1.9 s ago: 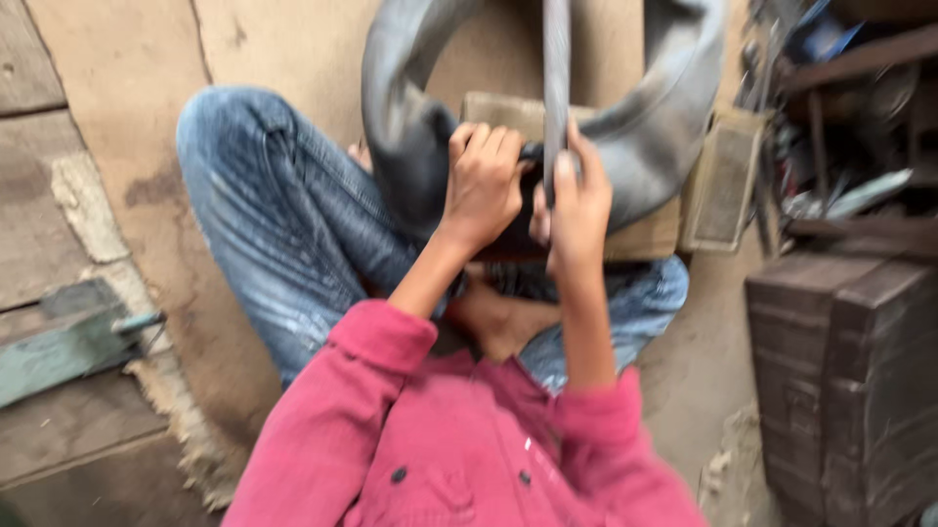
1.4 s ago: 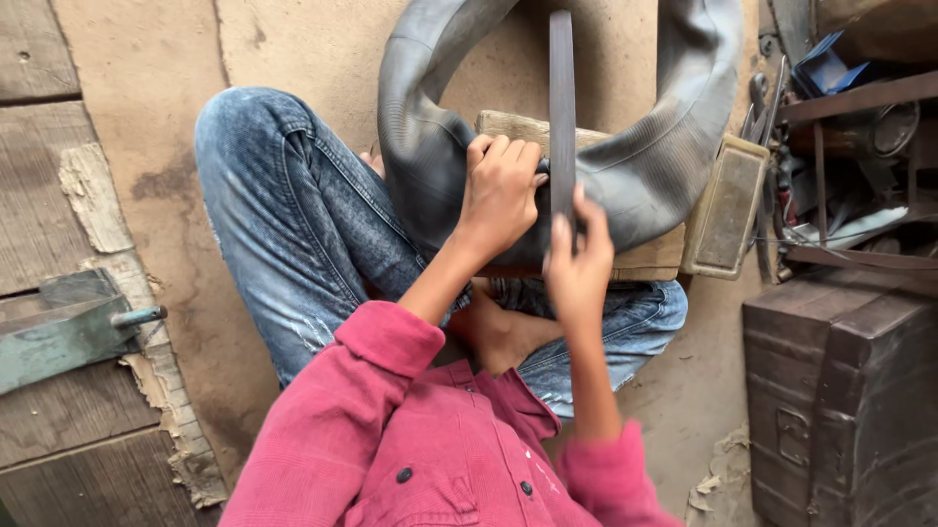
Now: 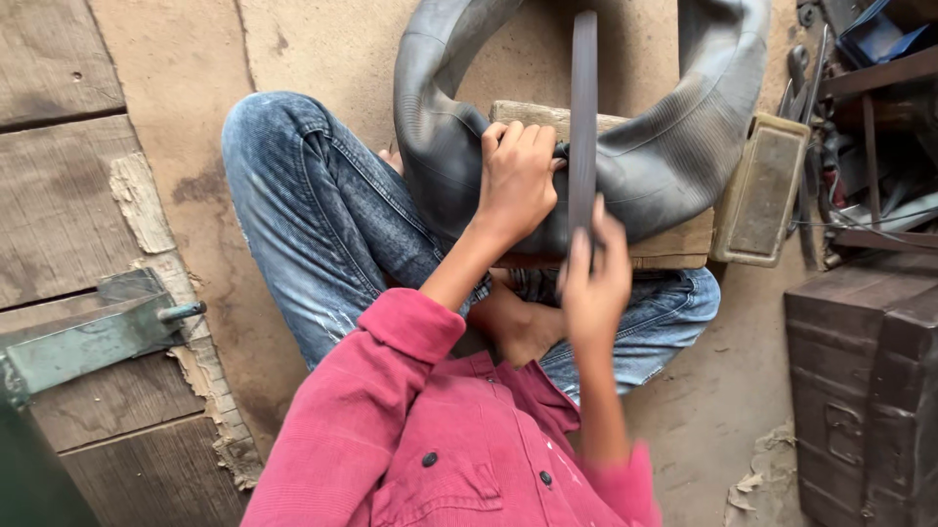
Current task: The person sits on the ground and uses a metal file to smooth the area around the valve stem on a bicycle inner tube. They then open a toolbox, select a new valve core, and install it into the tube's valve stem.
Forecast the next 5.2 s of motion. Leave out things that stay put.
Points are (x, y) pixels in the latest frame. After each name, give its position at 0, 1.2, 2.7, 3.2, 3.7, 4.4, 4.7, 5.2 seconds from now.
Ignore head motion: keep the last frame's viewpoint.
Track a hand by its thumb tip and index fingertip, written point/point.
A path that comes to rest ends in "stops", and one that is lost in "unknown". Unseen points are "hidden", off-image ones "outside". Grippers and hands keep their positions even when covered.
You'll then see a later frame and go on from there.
long metal file: (583, 139) (621, 120) (579, 212) (631, 154) (583, 206) (552, 74) (572, 192) (577, 183)
gray rubber inner tube: (652, 173) (653, 169) (634, 161) (650, 167) (639, 158) (660, 156) (629, 152) (653, 180)
left hand: (553, 161)/(548, 155) (546, 160)/(544, 153) (537, 160)/(539, 149) (536, 160)/(540, 150) (531, 154)/(542, 146) (533, 150)/(544, 132) (527, 153)/(535, 141) (540, 171)/(549, 161)
right hand: (578, 233)/(591, 206) (598, 221)/(616, 188) (588, 275)/(589, 246) (614, 239)/(626, 206) (594, 282)/(603, 247) (573, 159)/(578, 128) (594, 274)/(600, 240) (593, 277)/(603, 243)

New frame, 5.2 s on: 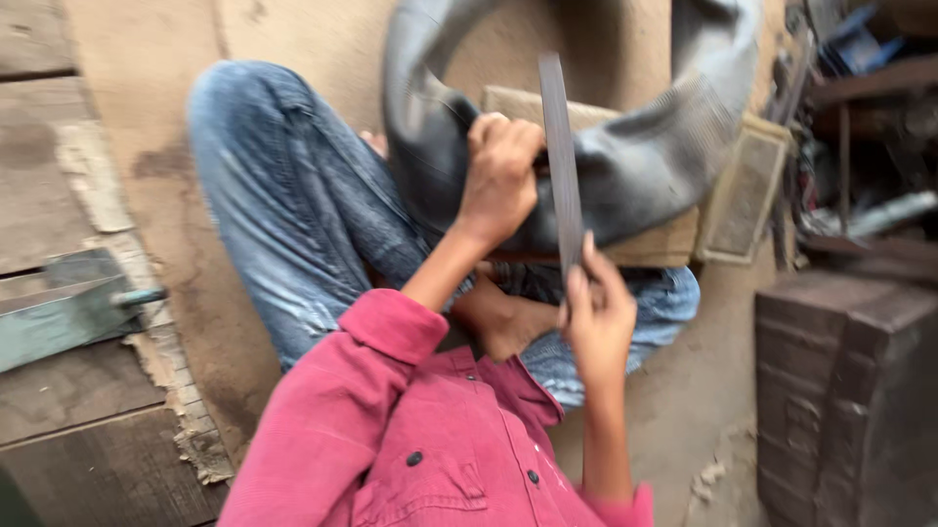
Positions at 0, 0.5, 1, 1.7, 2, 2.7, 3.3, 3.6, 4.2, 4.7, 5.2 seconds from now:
long metal file: (563, 176) (543, 47) (560, 127) (562, 36) (567, 162) (529, 62) (544, 46) (562, 152) (558, 79) (573, 220) (573, 132)
gray rubber inner tube: (638, 176) (647, 159) (639, 152) (662, 155) (637, 160) (657, 162) (657, 159) (633, 161) (645, 149) (636, 165) (637, 171)
left hand: (527, 161)/(537, 151) (534, 156)/(539, 147) (532, 157)/(541, 143) (534, 158)/(542, 146) (535, 159)/(543, 146) (532, 166)/(536, 153) (541, 170)/(542, 151) (532, 170)/(539, 152) (547, 163)/(540, 148) (544, 157)/(534, 143) (547, 153)/(533, 142)
right hand: (574, 270)/(585, 238) (567, 166)/(580, 130) (570, 218)/(581, 186) (578, 156)/(584, 127) (581, 251)/(586, 224) (566, 140)/(568, 113) (574, 165)/(579, 136) (576, 253)/(584, 228) (572, 192)/(581, 166) (573, 302)/(597, 264) (580, 230)/(602, 186)

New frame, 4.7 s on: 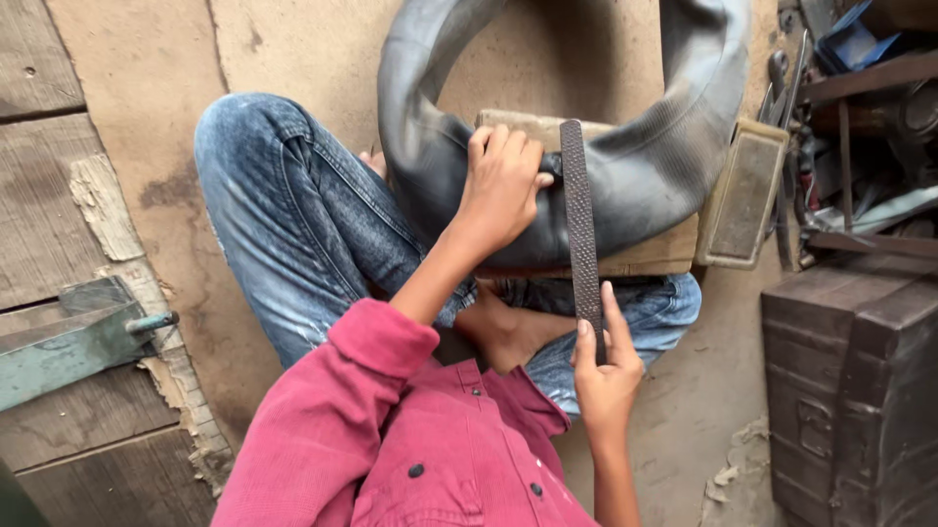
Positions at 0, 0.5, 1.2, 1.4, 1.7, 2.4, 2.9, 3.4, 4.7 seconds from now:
long metal file: (579, 234) (575, 151) (563, 133) (573, 151) (549, 75) (610, 115) (563, 179) (586, 183) (555, 107)
gray rubber inner tube: (638, 179) (640, 184) (637, 182) (646, 186) (664, 177) (660, 175) (639, 187) (640, 176) (643, 175)
right hand: (582, 314)/(604, 276) (585, 245)/(605, 201) (576, 227)/(594, 187) (587, 248)/(602, 210) (572, 177)/(583, 138) (604, 221)/(608, 188) (590, 268)/(592, 233) (604, 283)/(601, 250) (563, 207)/(583, 160)

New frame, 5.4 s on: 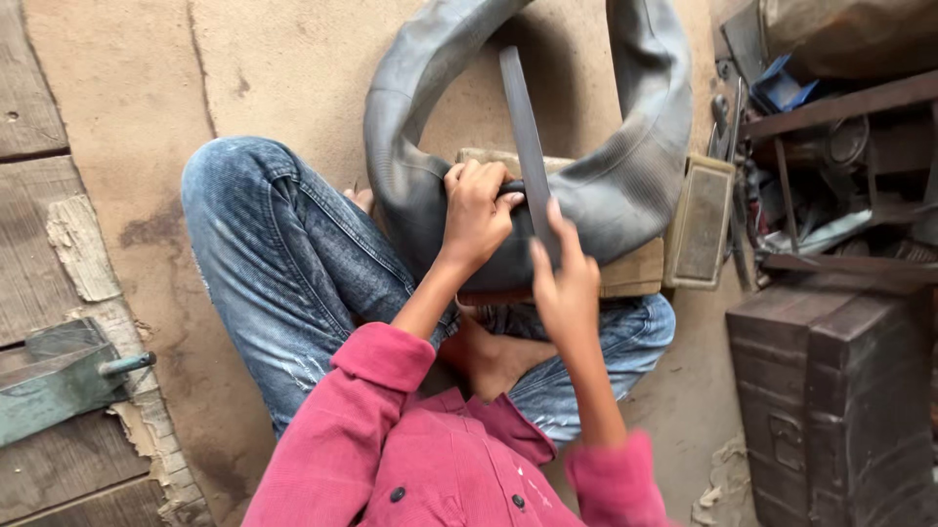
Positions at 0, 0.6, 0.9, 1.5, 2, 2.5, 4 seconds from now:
long metal file: (529, 154) (535, 130) (609, 201) (543, 135) (547, 98) (539, 107) (553, 137)
gray rubber inner tube: (604, 202) (613, 197) (586, 214) (614, 201) (611, 187) (614, 199) (608, 204)
right hand: (538, 235)/(555, 196) (543, 215)/(561, 179) (586, 293)/(609, 261) (552, 225)/(567, 191) (549, 179)/(564, 151) (546, 176)/(558, 153) (563, 212)/(569, 193)

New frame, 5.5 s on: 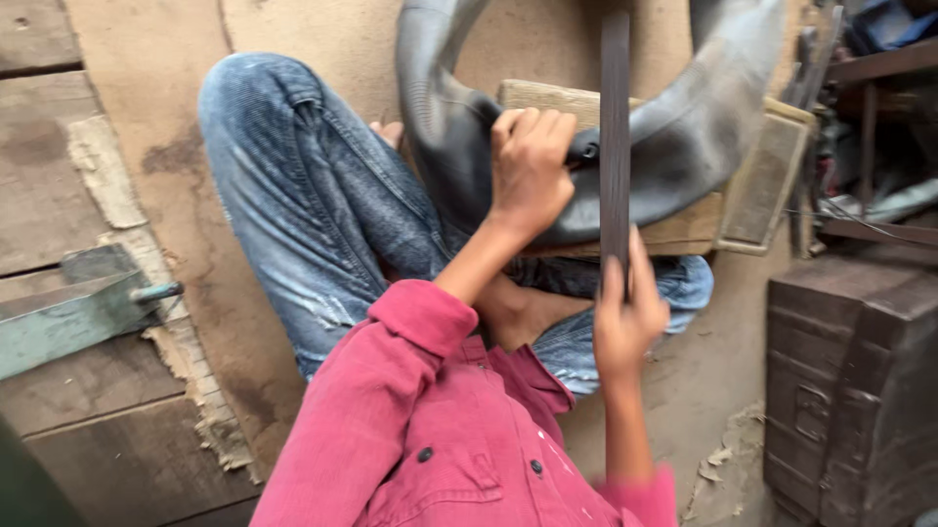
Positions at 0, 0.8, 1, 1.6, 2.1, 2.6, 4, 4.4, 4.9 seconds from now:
long metal file: (614, 154) (762, 135) (702, 97) (605, 163) (636, 167) (674, 158) (608, 140) (618, 212) (614, 182)
gray rubber inner tube: (663, 158) (660, 183) (646, 178) (655, 195) (669, 196) (637, 199) (664, 164) stops
left hand: (554, 157)/(568, 137) (583, 177)/(572, 142) (585, 175)/(567, 156) (585, 185)/(552, 179) (587, 168)/(545, 164) (589, 170)/(546, 170) (596, 162)/(562, 159) (598, 158)/(560, 150) (597, 155)/(554, 150)
right hand: (610, 261)/(629, 230) (694, 255)/(698, 201) (671, 196)/(682, 155) (597, 271)/(621, 229) (608, 275)/(624, 235) (639, 267)/(651, 234) (606, 262)/(612, 234) (616, 303)/(624, 268) (612, 281)/(617, 252)

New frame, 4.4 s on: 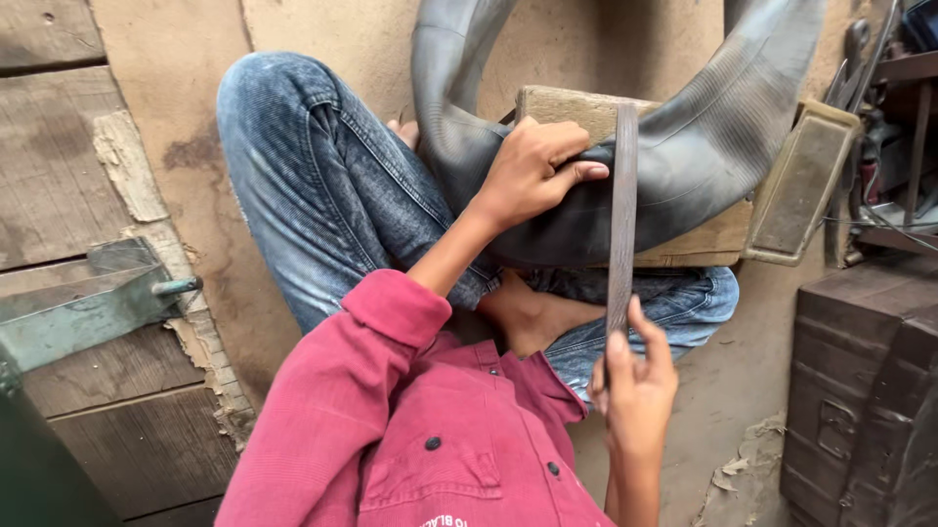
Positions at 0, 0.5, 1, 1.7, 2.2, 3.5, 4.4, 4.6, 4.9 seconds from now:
long metal file: (623, 227) (619, 196) (611, 170) (593, 246) (587, 251) (626, 92) (593, 176) (638, 130) (601, 167)
gray rubber inner tube: (667, 176) (671, 177) (673, 196) (665, 202) (660, 204) (675, 211) (661, 198) (683, 199) (661, 194)
left hand: (602, 172)/(564, 163) (599, 169)/(557, 163) (592, 167)/(558, 173) (585, 170)/(551, 182) (583, 161)/(544, 174) (589, 170)/(557, 183) stops
right hand: (616, 320)/(628, 285) (613, 297)/(621, 267) (596, 285)/(612, 258) (581, 323)/(597, 299) (571, 333)/(590, 305) (580, 205)/(589, 187) (565, 276)/(568, 255) (602, 229)/(603, 212) (576, 274)/(582, 254)

